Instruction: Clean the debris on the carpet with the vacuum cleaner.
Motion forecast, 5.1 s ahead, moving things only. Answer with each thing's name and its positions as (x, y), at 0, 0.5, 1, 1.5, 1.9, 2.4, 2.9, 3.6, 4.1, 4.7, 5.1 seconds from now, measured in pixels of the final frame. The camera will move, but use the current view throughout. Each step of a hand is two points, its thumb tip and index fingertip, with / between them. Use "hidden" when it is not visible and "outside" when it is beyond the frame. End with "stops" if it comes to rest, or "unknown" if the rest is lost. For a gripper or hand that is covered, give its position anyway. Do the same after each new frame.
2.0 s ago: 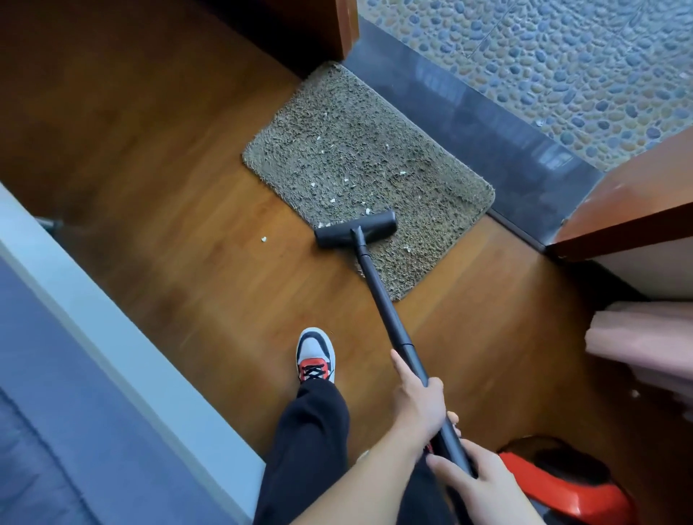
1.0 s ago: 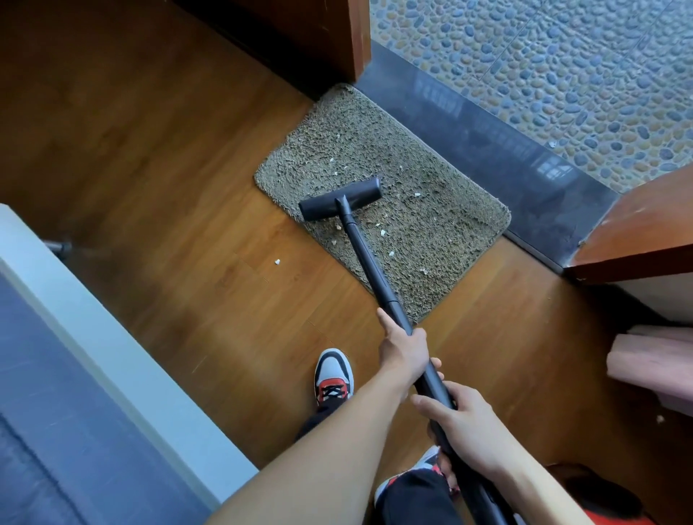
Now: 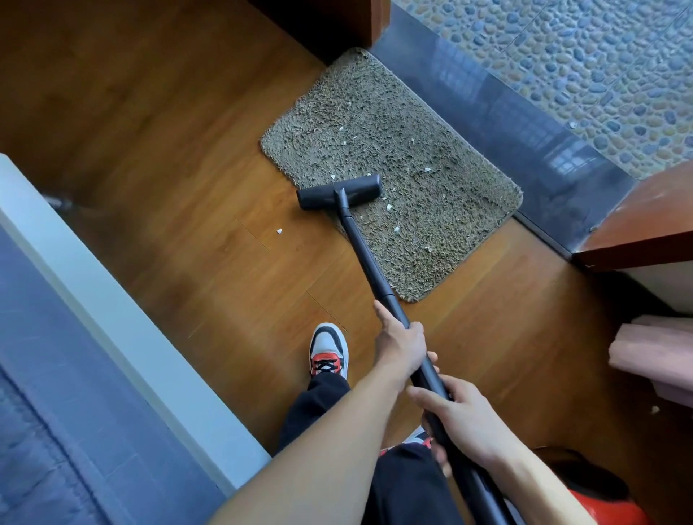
black vacuum wand with floor nozzle: (383, 292) (364, 235) (374, 258) (459, 336) (451, 321) (420, 263) (364, 246) (391, 323) (450, 340) (445, 316) (411, 284)
left hand: (412, 327)/(373, 301) (386, 267)/(354, 248) (401, 302)/(366, 275) (491, 397)/(448, 353) (477, 376)/(435, 338) (442, 306)/(405, 275) (388, 281)/(355, 259) (426, 375)/(384, 343) (485, 407)/(441, 361) (470, 364)/(429, 326) (436, 330)/(398, 297)
right hand: (411, 393)/(423, 407) (376, 315)/(385, 329) (393, 357)/(403, 370) (483, 484)/(480, 485) (479, 457)/(478, 461) (438, 361)/(448, 373) (382, 331)/(391, 340) (423, 456)/(424, 454) (474, 512)/(475, 510) (467, 443)/(475, 459) (435, 399)/(442, 409)

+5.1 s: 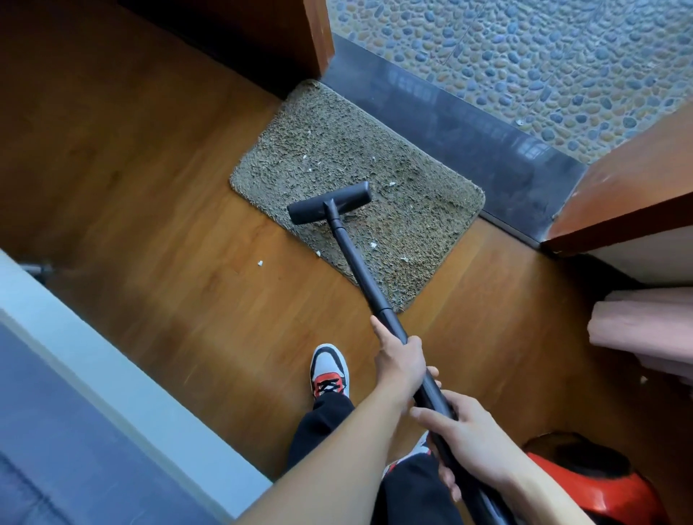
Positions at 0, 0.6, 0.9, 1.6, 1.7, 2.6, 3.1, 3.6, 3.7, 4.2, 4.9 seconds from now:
black vacuum wand with floor nozzle: (380, 304) (364, 344) (396, 336) (380, 356) (378, 358) (356, 301) (439, 365) (459, 399) (458, 407) (461, 443) (479, 474)
left hand: (412, 343)/(373, 316) (404, 384)/(363, 361) (433, 385)/(392, 353) unknown
right hand: (415, 414)/(424, 422) (416, 470)/(417, 468) (433, 477)/(434, 475) unknown

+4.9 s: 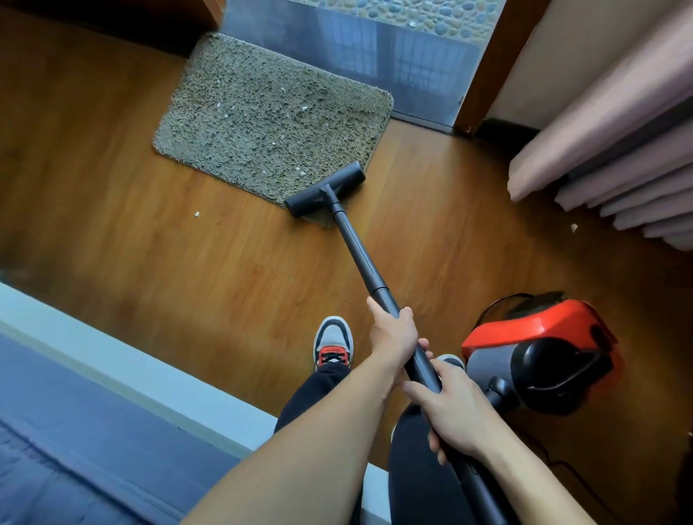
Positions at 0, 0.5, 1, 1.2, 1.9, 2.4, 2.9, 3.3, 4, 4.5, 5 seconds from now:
black vacuum wand with floor nozzle: (378, 288) (343, 233) (342, 238) (371, 255) (345, 213) (322, 211) (337, 231) (294, 177) (278, 175) (340, 224) (305, 187)
left hand: (406, 310)/(372, 296) (367, 256)/(343, 245) (371, 267)/(345, 255) (402, 290)/(368, 272) (371, 240)/(345, 228) (349, 237)/(321, 227) (365, 255)/(334, 245) (321, 202)/(297, 195) (309, 201)/(284, 197) (373, 252)/(339, 243) (335, 215)/(306, 208)
right hand: (405, 382)/(413, 385) (358, 305)/(365, 308) (364, 317)/(369, 319) (397, 347)/(406, 348) (365, 285)/(373, 289) (342, 278)/(348, 282) (362, 303)/(372, 307) (305, 234)/(314, 241) (295, 233)/(304, 239) (372, 302)/(381, 305) (324, 249)/(331, 254)

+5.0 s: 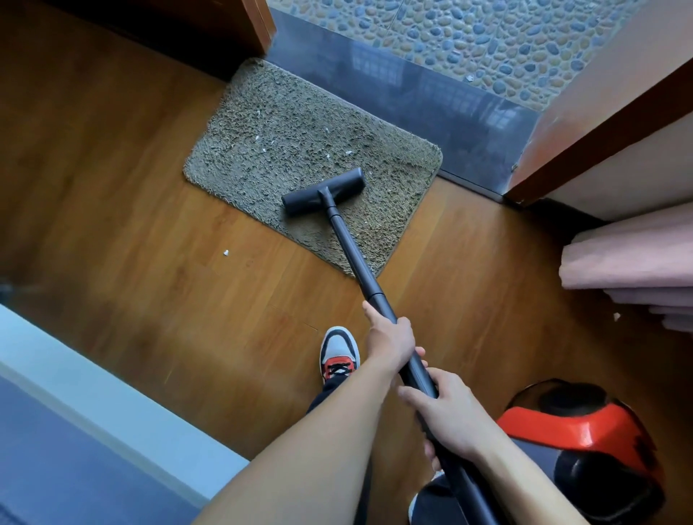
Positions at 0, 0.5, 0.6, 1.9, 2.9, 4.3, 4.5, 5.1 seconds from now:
black vacuum wand with floor nozzle: (374, 293) (360, 284) (369, 300) (373, 205) (375, 265) (256, 171) (279, 199) (306, 223)
left hand: (399, 322)/(363, 301) (385, 313)/(352, 292) (395, 329)/(359, 306) (395, 238)/(364, 218) (408, 305)/(369, 283) (286, 201)/(259, 194) (310, 232)/(280, 223) (337, 259)/(306, 246)
right hand: (402, 389)/(409, 395) (382, 375)/(388, 376) (396, 396)/(401, 397) (386, 281)/(396, 290) (407, 370)/(409, 366) (267, 235)/(280, 240) (296, 271)/(307, 276) (324, 306)/(335, 312)

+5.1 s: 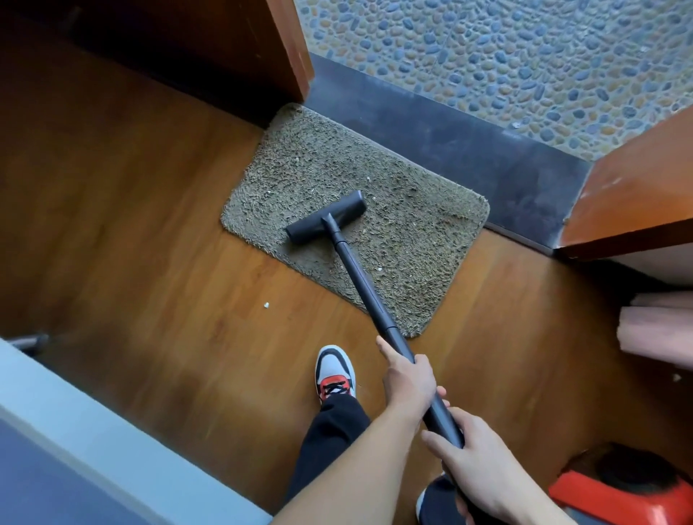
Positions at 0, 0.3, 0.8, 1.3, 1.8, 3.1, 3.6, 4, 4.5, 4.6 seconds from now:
black vacuum wand with floor nozzle: (383, 322) (331, 282) (291, 246) (361, 305) (466, 402) (428, 329) (458, 360) (466, 377) (414, 293) (406, 276)
left hand: (415, 360)/(376, 336) (360, 310)/(328, 296) (316, 266)/(287, 254) (390, 336)/(352, 315) (507, 462)/(454, 423) (443, 352)/(420, 331) (474, 378)/(447, 354) (487, 403)/(449, 375) (430, 321)/(398, 295) (420, 302)/(390, 278)
right hand: (421, 434)/(433, 441) (359, 369)/(369, 370) (307, 311)/(320, 315) (396, 406)/(409, 412) outside (439, 426)/(450, 429) (485, 469)/(488, 472) (506, 503)/(511, 505) (431, 389)/(436, 398) (417, 366)/(423, 376)

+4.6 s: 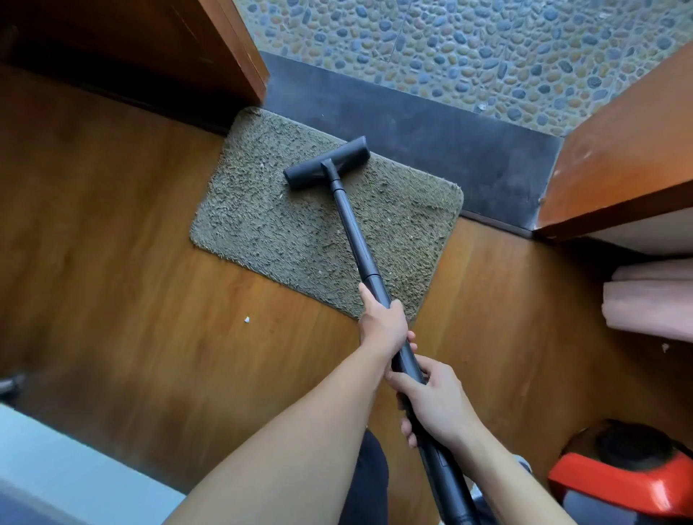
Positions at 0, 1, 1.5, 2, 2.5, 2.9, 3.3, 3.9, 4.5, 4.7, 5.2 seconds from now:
black vacuum wand with floor nozzle: (374, 280) (484, 390) (443, 422) (472, 462) (438, 416) (386, 359) (383, 361) (433, 431) (354, 391) (341, 375) (395, 416)
left hand: (393, 305)/(361, 282) (520, 439)/(469, 400) (482, 465)/(431, 432) (507, 494)/(455, 457) (467, 440)/(420, 409) (417, 384)/(376, 359) (415, 394)/(375, 365) (473, 461)/(423, 430) (391, 418)/(352, 395) (375, 399)/(337, 378) (431, 446)/(388, 412)
right hand: (391, 377)/(398, 387) outside outside outside outside (428, 480)/(438, 486) (424, 488)/(436, 498) outside outside (387, 500)/(397, 502) outside

